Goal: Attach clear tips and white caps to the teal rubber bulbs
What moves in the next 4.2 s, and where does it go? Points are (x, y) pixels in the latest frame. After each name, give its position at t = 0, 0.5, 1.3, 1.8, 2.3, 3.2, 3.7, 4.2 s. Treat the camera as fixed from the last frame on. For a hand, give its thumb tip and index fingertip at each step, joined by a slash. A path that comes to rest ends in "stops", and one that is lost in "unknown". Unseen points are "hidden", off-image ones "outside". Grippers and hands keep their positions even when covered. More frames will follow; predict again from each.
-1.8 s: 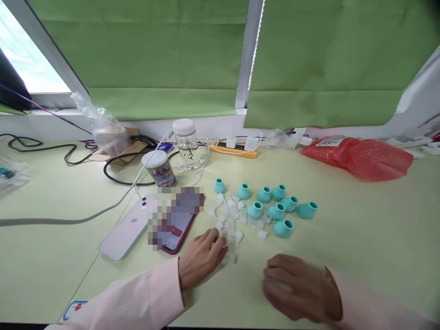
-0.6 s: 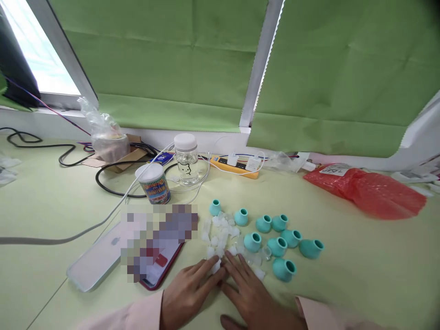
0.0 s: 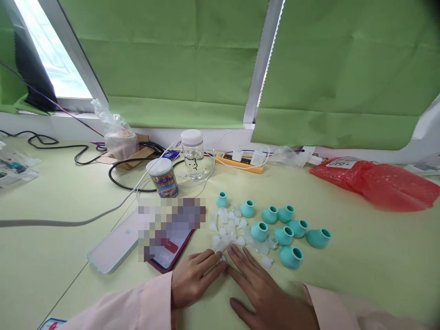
left hand: (220, 274)/(228, 265) (224, 263)/(229, 259) (229, 262)/(235, 257) (229, 265)/(239, 260) (223, 252)/(235, 245) (225, 251)/(232, 250) (231, 263)/(233, 255) (232, 261)/(232, 256)
right hand: (238, 297)/(225, 267) (237, 293)/(228, 271) (249, 281)/(243, 276) (247, 280)/(235, 258) (246, 275)/(237, 259) (238, 265)/(233, 257) (240, 272)/(237, 273) (244, 269)/(238, 266)

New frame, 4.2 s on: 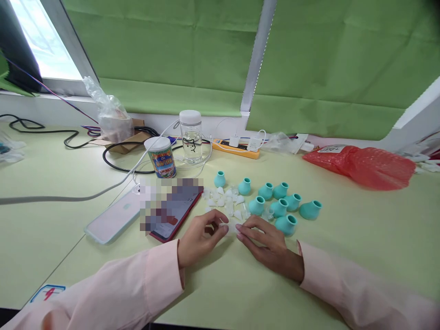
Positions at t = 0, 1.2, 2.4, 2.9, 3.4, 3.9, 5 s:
teal rubber bulb: (286, 225) (286, 225) (286, 225) (286, 225) (286, 225) (286, 225) (256, 246)
clear plastic tip: (236, 227) (232, 233) (232, 234) (233, 237) (234, 238) (227, 231) (232, 236)
left hand: (229, 228)/(229, 225) (234, 229)/(236, 229) (231, 226)/(236, 237) (234, 233)/(236, 240) (235, 235)/(235, 239) (231, 240)/(227, 227) (235, 238)/(237, 234)
right hand: (241, 235)/(236, 229) (239, 240)/(236, 240) (238, 242)/(233, 232) (236, 248)/(233, 235) (237, 249)/(236, 237) (285, 228)/(304, 219) (247, 246)/(247, 237)

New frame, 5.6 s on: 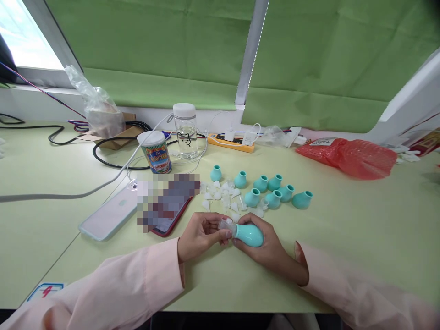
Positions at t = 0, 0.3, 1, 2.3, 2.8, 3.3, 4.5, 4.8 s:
teal rubber bulb: (250, 236) (249, 235) (242, 235) (211, 234) (218, 238) (219, 241) (289, 165) (284, 175)
clear plastic tip: (228, 227) (227, 228) (225, 223) (215, 214) (233, 232) (234, 236) (299, 156) (291, 168)
white cone cap: hidden hidden hidden (258, 221) (247, 229) (245, 231) (303, 152) (296, 163)
left hand: (236, 234)/(235, 226) (235, 237)/(236, 228) (234, 232)/(231, 226) (215, 213)/(221, 219) (234, 242)/(238, 224) (235, 248)/(239, 229) (229, 243)/(241, 222) (227, 242)/(242, 230)
right hand: (236, 239)/(239, 228) (231, 246)/(236, 229) (239, 245)/(232, 218) (258, 223)/(255, 216) (246, 236)/(243, 225) (243, 239)/(240, 231) (301, 151)/(308, 152) (293, 163)/(295, 164)

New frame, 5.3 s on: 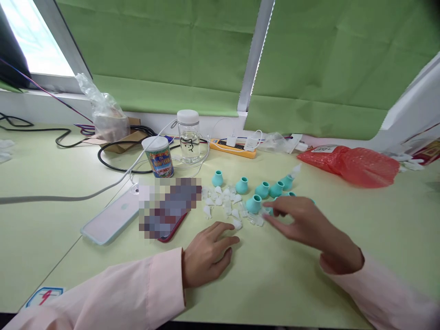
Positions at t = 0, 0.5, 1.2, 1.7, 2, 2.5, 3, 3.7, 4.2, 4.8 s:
clear plastic tip: (256, 220) (250, 229) (227, 242) (224, 233) (223, 236) (222, 234) (223, 232) (225, 233) (227, 234) (221, 221)
left hand: (229, 249)/(242, 243) (231, 246)/(241, 233) (231, 245)/(231, 241) (229, 239)/(230, 231) (228, 240)/(230, 236) (228, 238)/(229, 235) (230, 235)/(230, 235) (230, 236)/(231, 236) (233, 237)/(229, 243) (229, 226)/(229, 218)
right hand: (268, 214)/(264, 209) (247, 236)/(248, 228) (229, 219)/(229, 219) (232, 231)/(228, 229) (230, 234)/(224, 231) (235, 235)/(226, 232) (237, 239)/(222, 226) (234, 240)/(221, 228) (232, 240)/(226, 231) (242, 219)/(248, 196)

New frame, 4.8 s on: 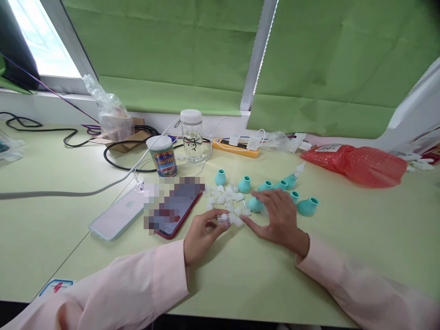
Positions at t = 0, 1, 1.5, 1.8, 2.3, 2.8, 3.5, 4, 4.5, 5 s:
teal rubber bulb: (255, 204) (251, 228) (248, 232) (249, 237) (248, 241) (215, 244) (217, 235) stops
clear plastic tip: (223, 219) (231, 225) (231, 230) (232, 237) (230, 235) (221, 219) (231, 223) (230, 224) (229, 226) (228, 228)
white cone cap: (238, 222) (238, 222) (238, 222) (238, 222) (238, 222) (238, 222) (240, 213) (238, 218) (236, 220) (237, 222)
left hand: (231, 224)/(231, 216) (234, 231)/(235, 224) (235, 235)/(235, 234) (237, 244)/(243, 237) (239, 244)/(238, 235) (224, 210)/(234, 218) (234, 231)/(234, 238) (234, 231)/(234, 235) (233, 231)/(232, 239) (234, 233)/(237, 234)
right hand: (245, 217)/(251, 195) (246, 227)/(244, 225) (245, 231)/(244, 234) (246, 244)/(251, 248) (237, 262)/(234, 252) (245, 216)/(242, 205) (240, 217)/(238, 212) (239, 222)/(235, 212) (236, 222)/(234, 219) (237, 228)/(235, 222)

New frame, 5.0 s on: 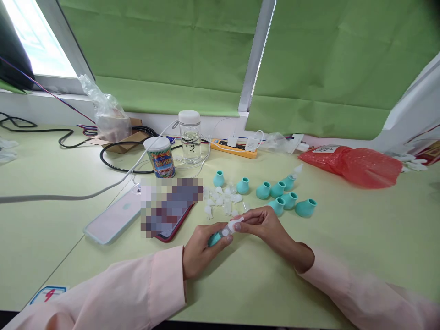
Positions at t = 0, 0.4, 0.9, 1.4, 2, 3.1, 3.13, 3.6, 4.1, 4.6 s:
teal rubber bulb: (215, 238) (248, 185) (266, 178) stops
clear plastic tip: (227, 230) (272, 176) (272, 169) stops
white cone cap: (235, 225) (285, 171) (276, 165) stops
clear plastic tip: hidden hidden hidden hidden hidden hidden hidden (237, 204) (233, 231) (233, 233)
small translucent valve insert: hidden hidden hidden hidden hidden hidden hidden (216, 227) (224, 229) (224, 231)
left hand: (232, 236)/(235, 237) (225, 233)/(224, 203) (225, 232)/(235, 223) (222, 233)/(234, 224) (217, 225)/(225, 218) (211, 222)/(211, 227) (212, 223)/(212, 227) (220, 230)/(226, 228) (225, 230)/(227, 230) (228, 233)/(231, 232)
right hand: (235, 231)/(234, 224) (291, 170)/(293, 165) (277, 162)/(278, 163) (277, 162)/(277, 154) (235, 218)/(231, 216) (232, 218)/(230, 222) (233, 218)/(231, 222) (235, 213)/(231, 215) (232, 240)/(235, 234) (232, 241)/(235, 234)

